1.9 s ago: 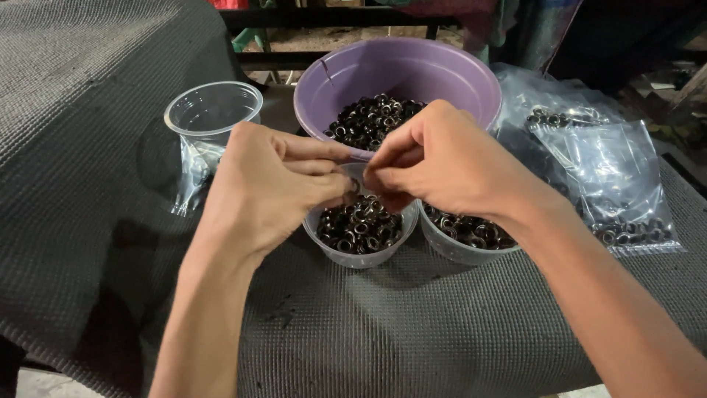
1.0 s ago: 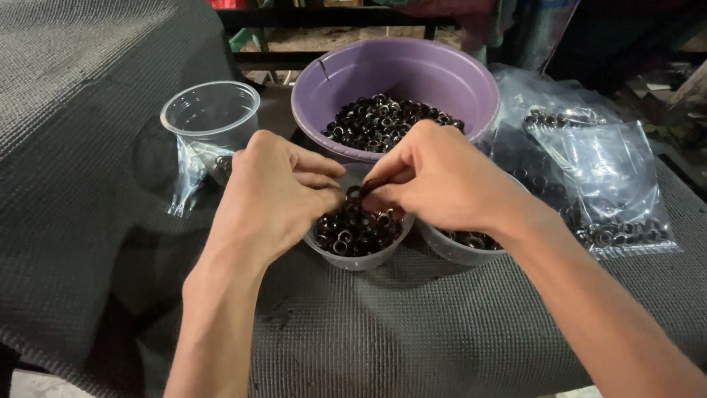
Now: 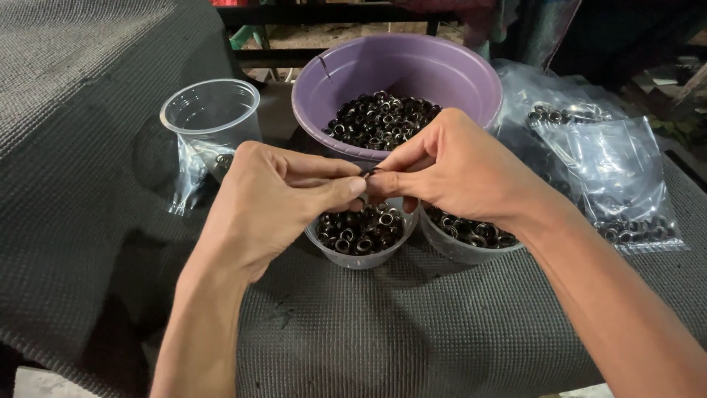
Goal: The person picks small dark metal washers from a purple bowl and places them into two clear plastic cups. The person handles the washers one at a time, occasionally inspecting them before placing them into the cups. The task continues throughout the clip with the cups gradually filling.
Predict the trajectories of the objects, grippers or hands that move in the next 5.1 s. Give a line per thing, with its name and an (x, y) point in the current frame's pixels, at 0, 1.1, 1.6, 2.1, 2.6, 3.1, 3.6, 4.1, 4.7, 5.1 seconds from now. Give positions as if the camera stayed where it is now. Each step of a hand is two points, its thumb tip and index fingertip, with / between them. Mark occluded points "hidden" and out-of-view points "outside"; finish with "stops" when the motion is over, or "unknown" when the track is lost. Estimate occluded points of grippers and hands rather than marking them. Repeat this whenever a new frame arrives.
small bunch of dark metal washers: hidden hidden hidden hidden hidden (378, 188) (380, 157) (375, 167) (364, 158) (370, 158)
left hand: (366, 190)/(365, 172) (229, 123)/(220, 103) (246, 144)/(226, 128) (249, 150)/(231, 124) (262, 141)/(250, 135) (361, 152)/(354, 118) (365, 175)/(368, 162) (366, 175)/(361, 157) (370, 176)/(376, 171) (347, 183)/(357, 175)
right hand: (363, 186)/(356, 193) (383, 200)/(383, 202) (376, 223)/(373, 216) (349, 259)/(342, 209) (345, 212)/(360, 218) (365, 182)/(365, 170) (392, 156)/(379, 145) (386, 173)/(363, 151) (372, 172)/(358, 160) (377, 168)/(369, 164)

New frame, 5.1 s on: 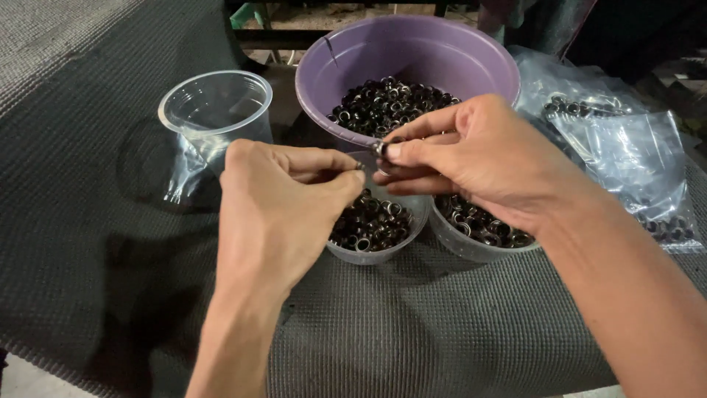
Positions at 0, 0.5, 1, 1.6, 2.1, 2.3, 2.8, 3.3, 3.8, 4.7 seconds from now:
handful of dark metal washers: hidden hidden hidden (375, 173) (384, 173) (384, 177) (391, 169) (392, 167) (394, 172) (389, 173)
left hand: (356, 177)/(366, 167) (353, 188)/(349, 167) (344, 190)/(363, 196) (358, 198)/(363, 159) (368, 182)/(367, 167) (372, 178)/(369, 161) (351, 166)/(346, 158) (349, 172)/(352, 161) (370, 173)/(378, 169) (213, 95)/(204, 91)
right hand: (388, 160)/(378, 156) (374, 200)/(381, 183) (386, 235)/(396, 211) (373, 183)/(357, 179) (381, 169)/(362, 172) (376, 176)/(357, 178) (386, 151)/(366, 162) (405, 101)/(381, 155) (399, 108)/(370, 163) (397, 156)/(372, 167)

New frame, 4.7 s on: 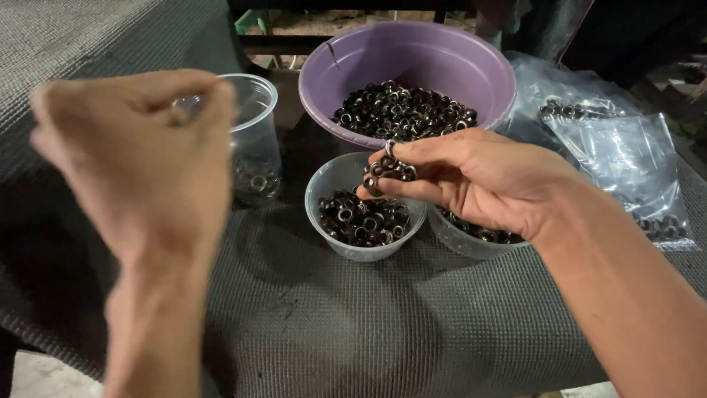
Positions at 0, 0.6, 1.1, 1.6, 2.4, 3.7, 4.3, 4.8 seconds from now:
handful of dark metal washers: (388, 170) (390, 170) (382, 172) (388, 170) (388, 173) (360, 193) hidden hidden
left hand: (221, 96)/(212, 92) (284, 93)/(316, 125) (366, 186)/(362, 158) (359, 179)/(366, 164) (367, 172)/(374, 160) (299, 213)/(331, 229) (298, 229)/(308, 248) (352, 101)/(373, 112)
right hand: (396, 154)/(372, 166) (393, 152)/(373, 170) (395, 132)/(408, 153) (397, 160)/(383, 166) (392, 152)/(375, 166) (360, 202)/(360, 192) (367, 180)/(362, 180) (402, 128)/(396, 112)

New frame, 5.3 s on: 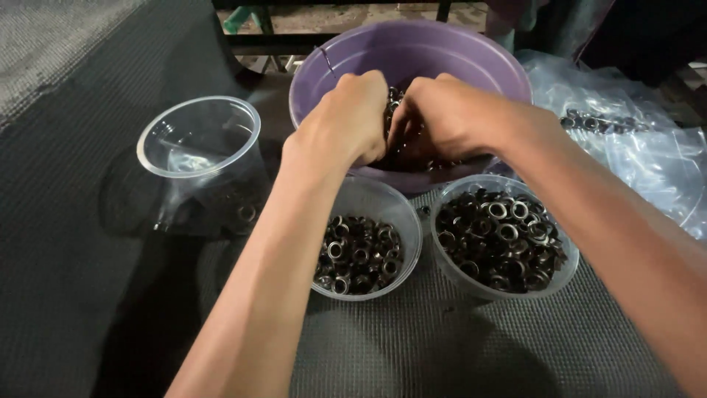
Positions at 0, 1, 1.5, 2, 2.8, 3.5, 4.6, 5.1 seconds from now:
left hand: (345, 150)/(363, 128) (393, 114)/(393, 112) (410, 98)/(413, 103) (412, 95)/(409, 92) (192, 150)/(205, 142) (260, 87)/(242, 80) (388, 115)/(393, 102) (387, 127)/(372, 137)
right hand: (415, 149)/(389, 158) (430, 98)/(426, 91) (419, 95)/(414, 101) (421, 89)/(422, 98) (401, 166)/(397, 159) (408, 153)/(408, 146) (430, 83)/(419, 83) (411, 111)/(425, 122)

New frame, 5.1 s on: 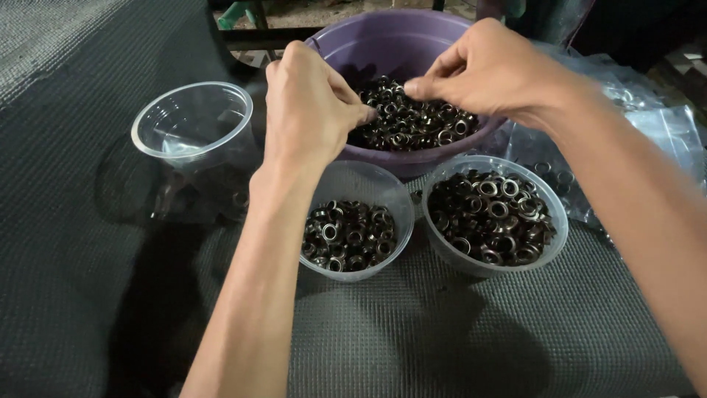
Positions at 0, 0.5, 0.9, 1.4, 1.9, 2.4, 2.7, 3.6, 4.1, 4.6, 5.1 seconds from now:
left hand: (378, 110)/(364, 118) (328, 129)/(349, 112) (350, 118)/(365, 109) (407, 100)/(400, 92) (400, 100)/(393, 80) (420, 98)/(412, 77) (419, 85)/(417, 62) (411, 93)/(412, 77) unknown
right hand: (402, 92)/(416, 103) (390, 141)/(362, 146) (387, 127)/(371, 117) (408, 93)/(404, 96) (408, 94)/(407, 86) (413, 84)/(413, 80) (408, 82)/(407, 78) (405, 84)/(399, 86) (415, 59)/(397, 65) (407, 75)/(391, 75) (405, 82)/(391, 79)

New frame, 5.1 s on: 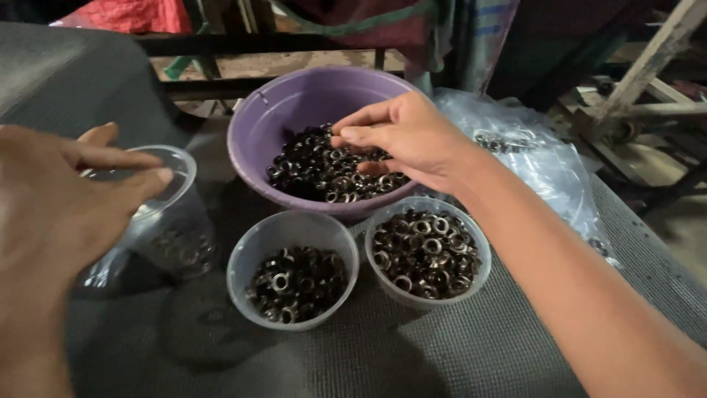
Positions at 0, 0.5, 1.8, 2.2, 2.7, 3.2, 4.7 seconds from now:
small cluster of dark metal washers: hidden hidden hidden (323, 137) (334, 132) (334, 131) (340, 114)
left hand: (168, 175)/(162, 165) (203, 133)/(183, 122) (292, 192)/(259, 205) (333, 161)/(321, 147) (314, 136)/(322, 161) (323, 145)/(326, 143) (319, 128)/(310, 120)
right hand: (341, 139)/(330, 136) (348, 178)/(346, 165) (324, 160)/(324, 154) (327, 139)/(327, 137) (337, 128)/(328, 129) (335, 127)/(324, 128) (343, 122)/(339, 104)

